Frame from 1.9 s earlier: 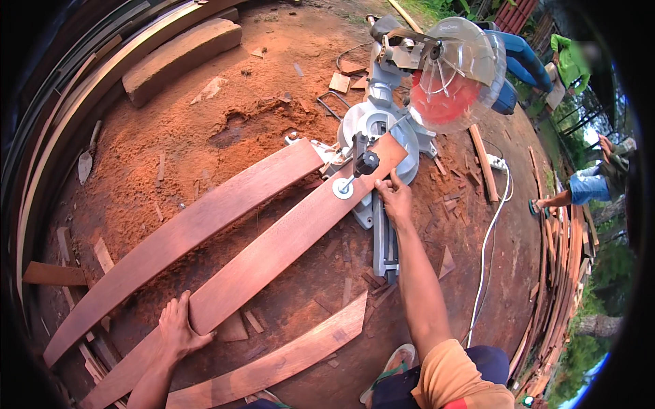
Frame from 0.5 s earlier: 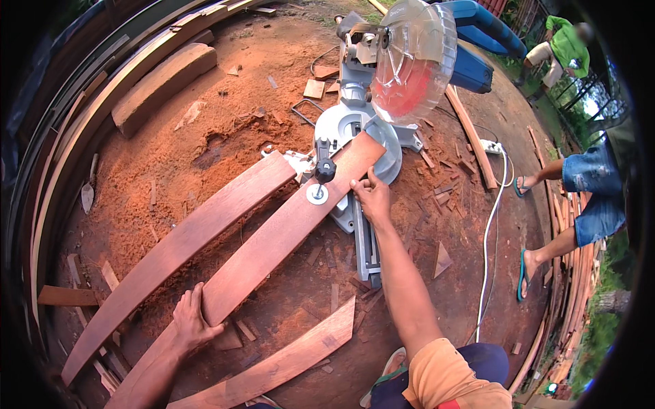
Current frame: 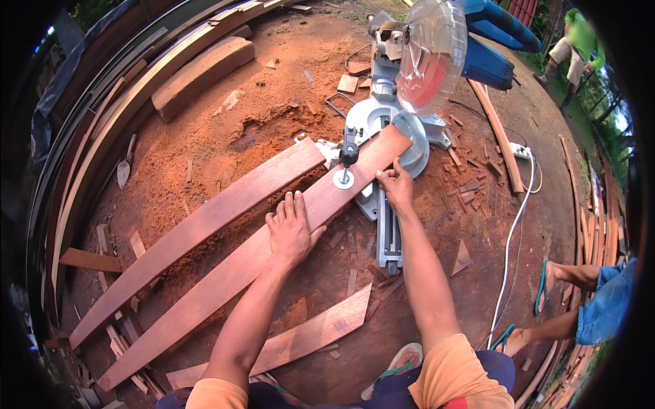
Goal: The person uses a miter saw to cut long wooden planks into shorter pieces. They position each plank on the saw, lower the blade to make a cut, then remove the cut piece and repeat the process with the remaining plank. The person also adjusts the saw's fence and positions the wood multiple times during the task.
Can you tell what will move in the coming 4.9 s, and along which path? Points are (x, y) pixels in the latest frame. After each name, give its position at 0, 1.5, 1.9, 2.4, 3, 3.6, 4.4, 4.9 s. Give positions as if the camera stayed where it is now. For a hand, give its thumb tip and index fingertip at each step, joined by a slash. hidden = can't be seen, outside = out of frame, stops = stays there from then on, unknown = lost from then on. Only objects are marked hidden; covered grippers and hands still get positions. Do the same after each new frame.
long reddish wooden plank: (251, 259) (246, 269) (243, 270) (248, 264) stops
miter saw head with blue handle: (442, 53) (443, 109) (442, 151) (436, 158) (430, 160) stops
left hand: (325, 228)/(295, 192) (331, 226)/(302, 191) (330, 225)/(302, 190) (328, 226)/(301, 191) (359, 201)/(334, 160) stops
right hand: (376, 173)/(394, 159) (498, 127)/(493, 79) (496, 198)/(497, 152) (487, 205)/(489, 162) (481, 208)/(485, 168) stops

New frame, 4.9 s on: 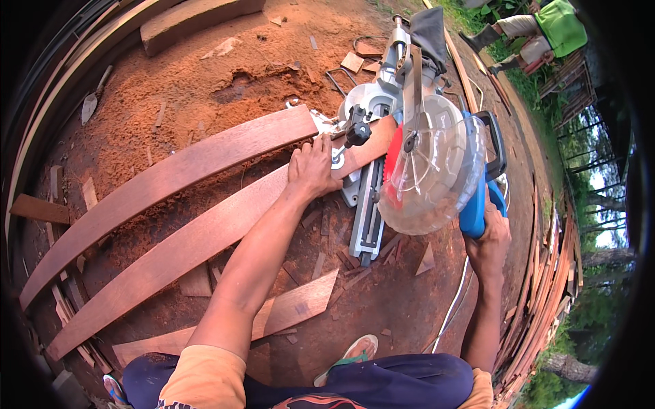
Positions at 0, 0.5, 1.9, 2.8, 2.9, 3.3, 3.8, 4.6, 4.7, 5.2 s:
long reddish wooden plank: (213, 229) (213, 230) (229, 223) (222, 231) (217, 232) (174, 254) (157, 264) (200, 237) stops
miter saw head with blue handle: (434, 164) (435, 164) (495, 112) (486, 110) stops
black saw clamp knob: (359, 133) (359, 133) (359, 133) (359, 133) (359, 133) (383, 130) (377, 120) (358, 131) (360, 134) (363, 125)
left hand: (336, 185)/(322, 134) (335, 184)/(322, 134) (339, 191)/(329, 135) (339, 188)/(329, 136) (344, 185)/(330, 133) (355, 176)/(339, 134) (359, 169)/(338, 130) (344, 179)/(324, 132) stops
right hand: (465, 223)/(482, 188) (471, 225)/(482, 192) (575, 129)/(592, 107) (372, 177)/(373, 152) (367, 151)/(365, 124) (378, 139)/(368, 126) (375, 114)/(387, 112) (349, 123)/(376, 132) (344, 124)/(369, 130) (357, 132)/(372, 122)

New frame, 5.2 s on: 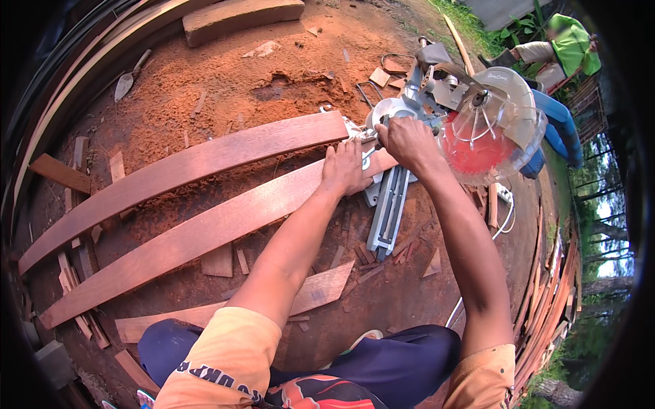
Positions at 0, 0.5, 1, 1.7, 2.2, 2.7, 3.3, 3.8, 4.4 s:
long reddish wooden plank: (228, 221) (226, 223) (258, 210) (241, 224) (238, 224) (244, 226) (228, 219) (198, 230) (206, 227)
miter saw head with blue handle: (494, 125) (494, 125) (494, 125) (494, 125) (494, 125) (494, 125) (497, 128) (448, 179) (433, 191)
black saw clamp knob: (387, 132) (382, 129) (385, 141) (385, 151) (388, 136) (390, 143) (385, 135) stops
left hand: (367, 179)/(353, 137) (365, 179)/(352, 136) (362, 182)/(354, 140) (363, 189)/(355, 144) (366, 185)/(358, 140) (364, 188)/(357, 144) (347, 202)/(339, 145) (276, 221)/(256, 171) (280, 220)/(260, 171)
right hand: (381, 137)/(394, 130) (373, 129)/(395, 134) (365, 139)/(388, 142) (380, 155)/(396, 150) (384, 150)/(389, 134) (374, 144)/(396, 153) (565, 106)/(553, 100) (483, 234)/(495, 210) (449, 252)/(460, 238)

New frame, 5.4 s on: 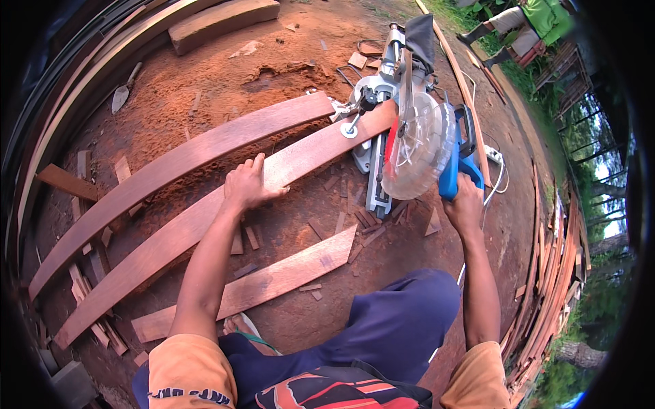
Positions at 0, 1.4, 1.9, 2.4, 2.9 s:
miter saw head with blue handle: (422, 145) (425, 140) (424, 132) (423, 122) (422, 113)
right hand: (445, 196)/(452, 178) (450, 188)/(456, 180) (443, 172)/(455, 169) (449, 165)/(455, 156) (448, 151)/(453, 142)

